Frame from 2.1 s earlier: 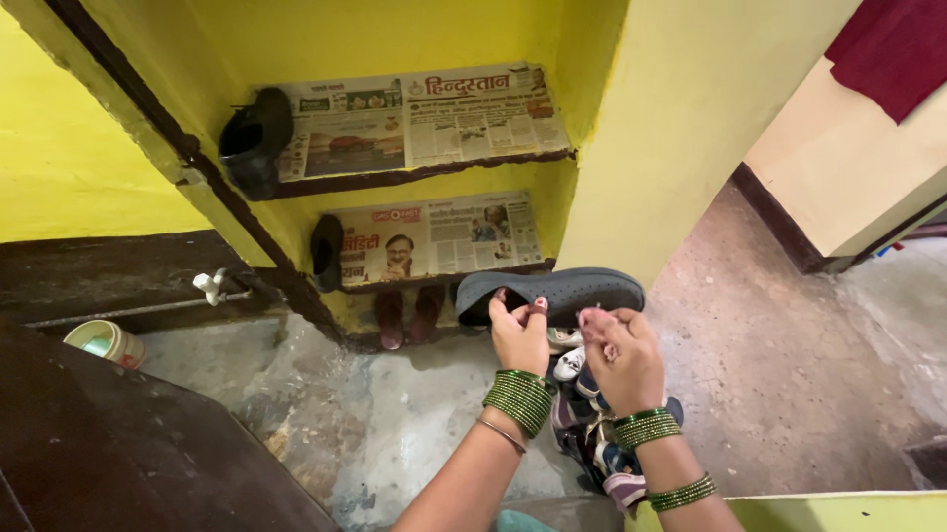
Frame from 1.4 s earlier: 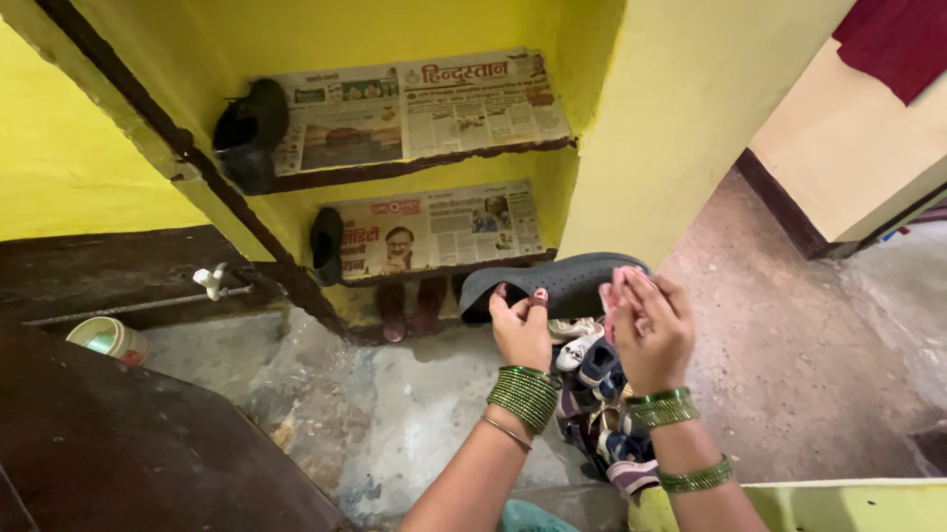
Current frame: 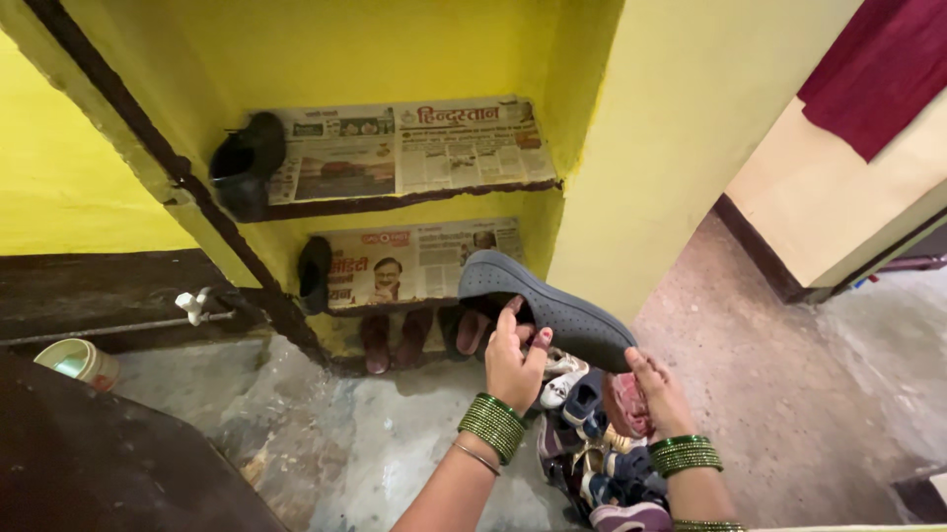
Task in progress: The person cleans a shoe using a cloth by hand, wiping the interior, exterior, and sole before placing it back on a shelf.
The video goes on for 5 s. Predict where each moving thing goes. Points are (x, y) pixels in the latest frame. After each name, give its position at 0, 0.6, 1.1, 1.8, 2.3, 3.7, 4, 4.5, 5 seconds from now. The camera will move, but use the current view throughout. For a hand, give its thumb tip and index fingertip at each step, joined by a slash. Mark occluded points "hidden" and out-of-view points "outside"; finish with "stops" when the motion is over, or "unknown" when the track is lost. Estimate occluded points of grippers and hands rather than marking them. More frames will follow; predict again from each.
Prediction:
dark gray perforated slip-on shoe: (552, 309) (556, 305) (523, 309) (512, 314) (519, 309) (502, 308) (514, 312) (503, 300) (506, 306)
pink cleaning cloth: (626, 403) (622, 392) (633, 362) (529, 318) (549, 323) (526, 341) (577, 338) (533, 315) (526, 289)
left hand: (546, 332)/(519, 299) (483, 273)/(489, 274) (489, 289)/(500, 299) (505, 311)/(518, 322) (516, 317)/(529, 321) (490, 315)/(503, 326) (479, 310)/(492, 318) (489, 307)/(501, 314) (505, 314)/(517, 317)
right hand: (638, 351)/(625, 354) (632, 357)/(630, 340) (645, 339)/(649, 326) (537, 335)/(522, 304) (558, 321)/(557, 289) (535, 337)/(517, 311) (582, 328)/(573, 313) (520, 333)/(538, 292) (532, 307)/(532, 275)

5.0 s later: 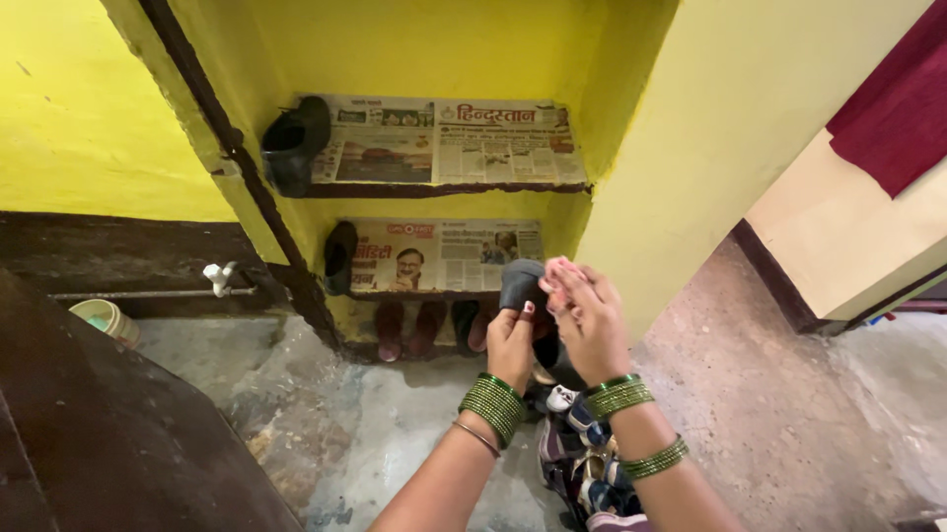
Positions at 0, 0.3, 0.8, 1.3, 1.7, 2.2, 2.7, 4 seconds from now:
dark gray perforated slip-on shoe: (531, 300) (519, 297) (541, 315) (522, 294) (540, 315) (544, 312) (534, 306) (570, 349)
pink cleaning cloth: (556, 282) (537, 292) (585, 335) (547, 297) (586, 353) (567, 286) (586, 346) (600, 336)
left hand: (529, 307)/(541, 312) (514, 307)/(527, 308) (507, 301)/(518, 307) (514, 298)/(525, 296) (513, 298)/(523, 309) (546, 314)/(553, 320) (498, 289)/(510, 290) (552, 344)/(539, 315)
right hand: (561, 300)/(564, 269) (543, 323)/(523, 288) (593, 346)/(584, 314) (554, 331)/(536, 292) (594, 366)/(581, 337) (569, 312)/(565, 276) (582, 364)/(576, 331) (598, 342)/(589, 331)

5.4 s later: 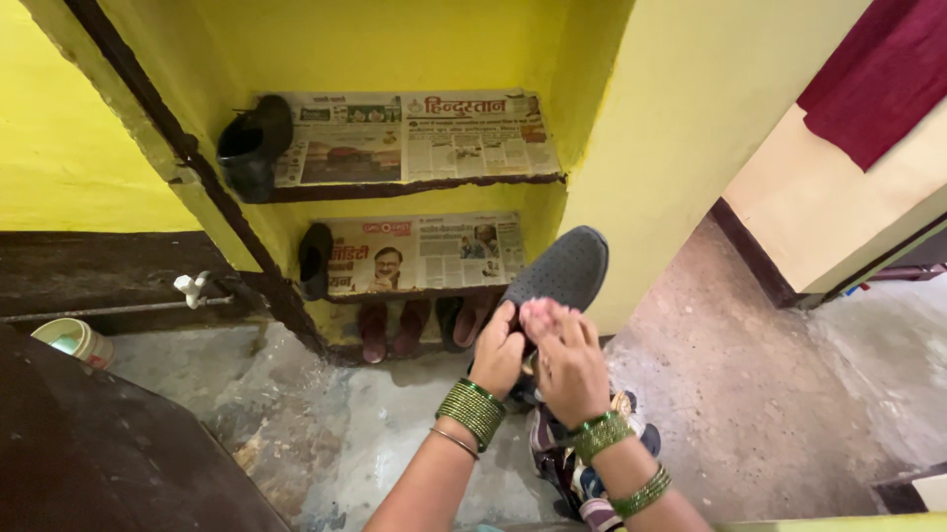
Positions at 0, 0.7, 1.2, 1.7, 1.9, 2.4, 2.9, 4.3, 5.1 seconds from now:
dark gray perforated slip-on shoe: (550, 291) (549, 279) (525, 264) (543, 266) (524, 249) (503, 254) (521, 269) (555, 275) (546, 302)
pink cleaning cloth: (537, 316) (576, 243) (560, 342) (581, 228) (542, 278) (565, 347) (550, 210) (604, 304) (596, 248)
left hand: (518, 334)/(527, 299) (535, 337)/(542, 295) (504, 320)/(501, 273) (522, 305)/(524, 271) (504, 301)/(506, 267) (484, 285)/(481, 269) (509, 292)/(506, 279) (529, 316)/(529, 286) (503, 292)/(509, 298)
right hand: (546, 347)/(531, 309) (575, 279)/(563, 237) (566, 356)/(553, 329) (581, 255)/(577, 220) (551, 307)/(535, 271) (573, 363)/(554, 345) (553, 241)/(544, 200) (590, 267)/(600, 257) (591, 252)/(594, 235)

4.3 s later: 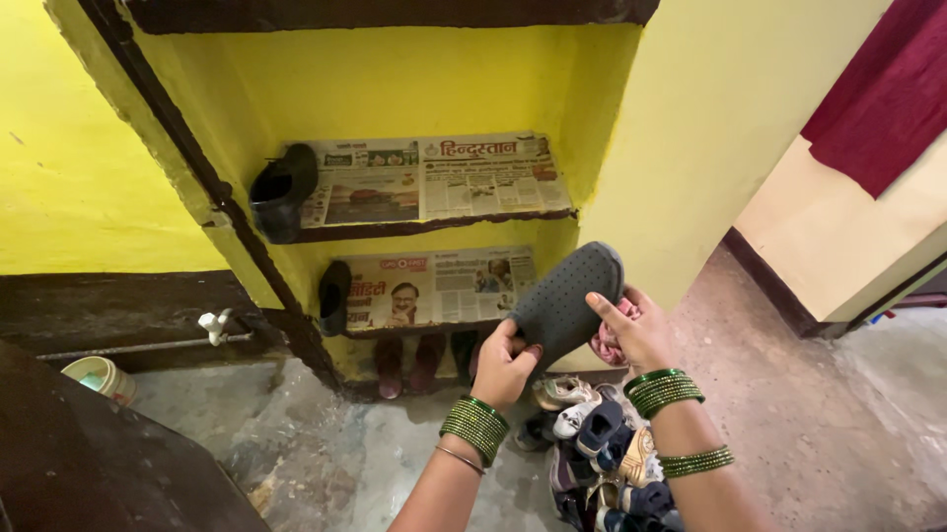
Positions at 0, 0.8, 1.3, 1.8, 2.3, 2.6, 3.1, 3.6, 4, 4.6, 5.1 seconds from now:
dark gray perforated slip-on shoe: (562, 306) (555, 333) (525, 313) (552, 324) (539, 306) (518, 296) (535, 332) (548, 356) (547, 335) (530, 335) (542, 359)
pink cleaning cloth: (611, 334) (601, 279) (562, 355) (596, 272) (570, 328) (553, 381) (630, 312) (615, 393) (618, 390) (610, 401) (547, 290)
left hand: (537, 347)/(537, 318) (512, 323)/(518, 329) (485, 310)/(493, 320) (512, 314)/(521, 322) (500, 308)/(517, 305) (483, 300)/(498, 297) (525, 318)/(506, 342) (554, 348)/(530, 351) (521, 302)/(510, 321) (487, 295)/(492, 295) (529, 318)/(537, 318)
right hand: (596, 297)/(606, 287) (596, 283)/(598, 267) (565, 366)/(558, 344) (592, 291)/(594, 265) (568, 350)/(565, 321) (560, 395)/(549, 373) (610, 304)/(632, 294) (585, 383)/(585, 374) (591, 380)/(611, 367) (591, 402)/(610, 376) (552, 302)/(550, 274)

